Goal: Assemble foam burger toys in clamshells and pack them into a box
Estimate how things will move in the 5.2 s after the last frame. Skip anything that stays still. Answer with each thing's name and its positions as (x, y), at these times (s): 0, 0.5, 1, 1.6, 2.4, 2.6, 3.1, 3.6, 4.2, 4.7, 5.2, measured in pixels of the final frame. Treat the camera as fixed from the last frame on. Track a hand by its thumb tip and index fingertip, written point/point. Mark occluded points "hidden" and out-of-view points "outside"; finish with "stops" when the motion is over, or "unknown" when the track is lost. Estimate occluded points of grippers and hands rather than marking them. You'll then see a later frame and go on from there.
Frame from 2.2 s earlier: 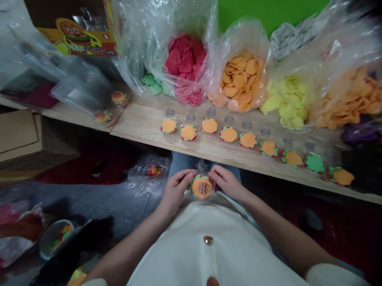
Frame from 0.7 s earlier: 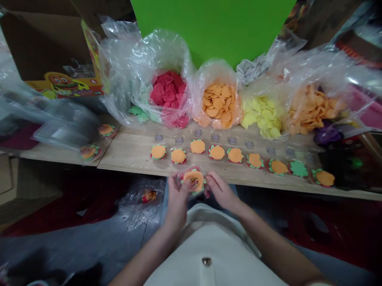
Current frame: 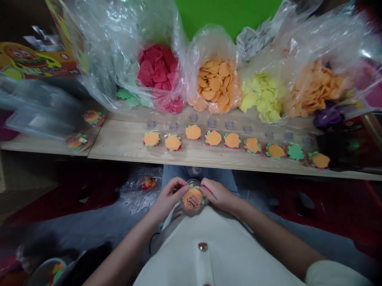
foam burger in clear clamshell: (193, 199) (186, 202) (187, 214) (192, 209) (212, 161) (228, 159) (253, 149) (251, 149) (248, 188) (234, 208) (237, 197)
left hand: (189, 187)/(190, 188) (179, 188)/(182, 189) (190, 199)/(193, 202) (187, 192)/(188, 193) (216, 163)/(207, 143) (231, 160)/(223, 146) (259, 157)/(254, 139) (265, 156)/(256, 136) (254, 202)/(245, 179) (235, 199)/(235, 199) (239, 205)/(240, 191)
right hand: (200, 189)/(203, 194) (199, 195)/(199, 195) (197, 205)/(196, 207) (198, 197)/(206, 202) (226, 160)/(224, 167) (241, 162)/(236, 166) (351, 157)/(348, 160) (365, 163)/(357, 166) (259, 182)/(252, 179) (239, 202)/(239, 202) (241, 193)/(239, 192)

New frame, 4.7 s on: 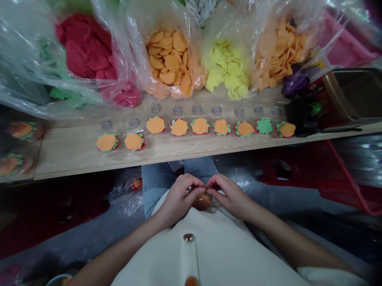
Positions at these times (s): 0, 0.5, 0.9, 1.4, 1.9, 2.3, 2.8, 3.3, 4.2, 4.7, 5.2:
foam burger in clear clamshell: (202, 200) (205, 188) (200, 156) (200, 143) (178, 124) (162, 131) (161, 130) (144, 133) outside stops
foam burger in clear clamshell: (107, 142) (107, 142) (107, 142) (107, 142) (107, 142) (107, 142) (107, 142) (107, 142) (107, 142) (99, 150) (86, 163)
orange foam bun slice: (107, 142) (107, 142) (107, 142) (107, 142) (107, 142) (107, 142) (107, 142) (107, 142) (107, 142) (107, 142) (65, 167)
left hand: (203, 190)/(204, 190) (207, 196)/(209, 180) (207, 149)/(202, 140) (209, 136)/(206, 130) (167, 122)/(164, 115) (149, 133)/(147, 125) (144, 132)/(142, 125) (115, 135)/(113, 128) outside (84, 155)/(86, 157) (72, 168)/(76, 169)
right hand: (209, 191)/(209, 191) (211, 181)/(210, 180) (339, 131)/(329, 137) (317, 132)/(319, 134) (236, 143)/(235, 140) (174, 151)/(182, 122) (169, 147)/(179, 125) (146, 149)/(146, 152) (113, 150)/(115, 153) (89, 113)/(89, 112) (104, 176)/(82, 174)

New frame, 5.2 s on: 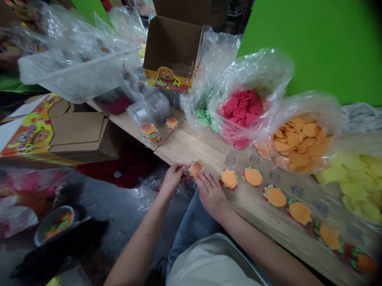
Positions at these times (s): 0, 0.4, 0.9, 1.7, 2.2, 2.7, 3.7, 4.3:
foam burger in clear clamshell: (195, 169) (204, 156) (205, 156) (182, 158) (182, 156) (183, 158) (184, 158) (185, 174)
orange foam bun slice: (195, 168) (221, 148) (221, 148) (183, 142) (177, 153) (178, 156) (180, 155) (184, 174)
left hand: (187, 166)/(186, 167) (187, 162)/(188, 165) (189, 146)/(186, 148) (171, 151)/(174, 156) (176, 155)/(176, 154) (177, 160)/(176, 154) (175, 160)/(178, 156) (178, 171)/(180, 168)
right hand: (202, 189)/(193, 177) (200, 195)/(190, 184) (232, 142)/(230, 143) (189, 146)/(187, 148) (194, 152)/(189, 145) (206, 139)/(206, 133) (191, 171)/(184, 166) (194, 163)/(195, 168)

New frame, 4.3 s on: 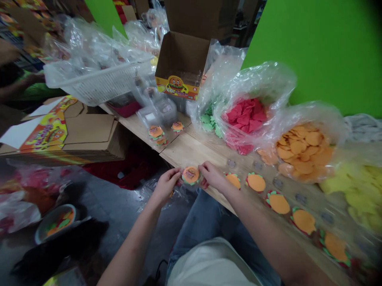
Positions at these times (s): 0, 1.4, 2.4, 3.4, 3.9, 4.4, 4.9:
foam burger in clear clamshell: (190, 176) (242, 281) (241, 250) (247, 280) (241, 273) (245, 223) (255, 208)
orange foam bun slice: (190, 175) outside (253, 257) outside (251, 279) (261, 232) (280, 221)
left hand: (184, 172)/(185, 170) (235, 258)/(237, 255) (251, 266)/(239, 231) (239, 262)/(241, 262) (233, 250)/(234, 248) (236, 210)/(235, 206) (263, 217)/(254, 200)
right hand: (199, 166)/(200, 171) (252, 267)/(255, 280) (254, 250)/(253, 257) (255, 278)/(252, 283) (252, 260)/(252, 271) (263, 231)/(255, 239) (276, 220)/(266, 226)

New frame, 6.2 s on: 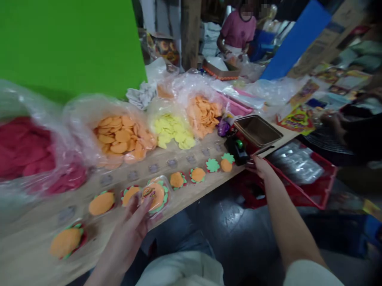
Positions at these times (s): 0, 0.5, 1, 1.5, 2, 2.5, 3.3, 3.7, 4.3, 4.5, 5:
foam burger in clear clamshell: (155, 196) (156, 198) (158, 195) (121, 206) (97, 223) (85, 226) outside hidden hidden hidden hidden
foam burger in clear clamshell: (66, 241) (66, 241) (66, 241) (66, 241) (66, 241) (66, 241) (66, 241) (66, 241) (29, 283) outside outside
orange foam bun slice: (154, 196) (156, 198) (158, 195) (121, 205) (97, 223) (86, 225) outside hidden hidden hidden hidden
left hand: (153, 201)/(150, 192) (162, 200)/(155, 190) (161, 201)/(155, 191) (104, 226)/(103, 212) (65, 253)/(65, 234) (44, 262)/(37, 250) unknown

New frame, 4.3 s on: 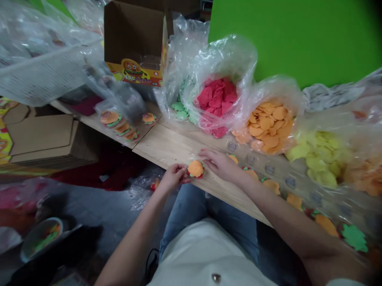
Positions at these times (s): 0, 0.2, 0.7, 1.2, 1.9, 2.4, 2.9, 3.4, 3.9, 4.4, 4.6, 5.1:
foam burger in clear clamshell: (195, 168) (193, 170) (195, 180) (207, 240) (207, 204) (215, 206) (216, 250) (209, 255) (215, 229) (214, 245) (215, 246) (218, 262)
left hand: (189, 168)/(185, 169) (186, 167)/(185, 169) (187, 176)/(187, 175) (200, 226)/(204, 227) (210, 203)/(203, 195) (214, 212)/(203, 201) (224, 235)/(226, 234) (216, 240)/(219, 243) (212, 216)/(212, 218) (215, 231)/(216, 233) (216, 231)/(216, 233) (223, 253)/(223, 250)
right hand: (206, 159)/(198, 154) (206, 182)/(195, 173) (208, 174)/(206, 169) (219, 229)/(219, 236) (222, 208)/(220, 217) (234, 207)/(229, 215) (229, 237)/(232, 247) (218, 247)/(217, 250) (228, 229)/(230, 233) (231, 250)/(229, 255) (228, 246)/(231, 252) (227, 256)/(230, 262)

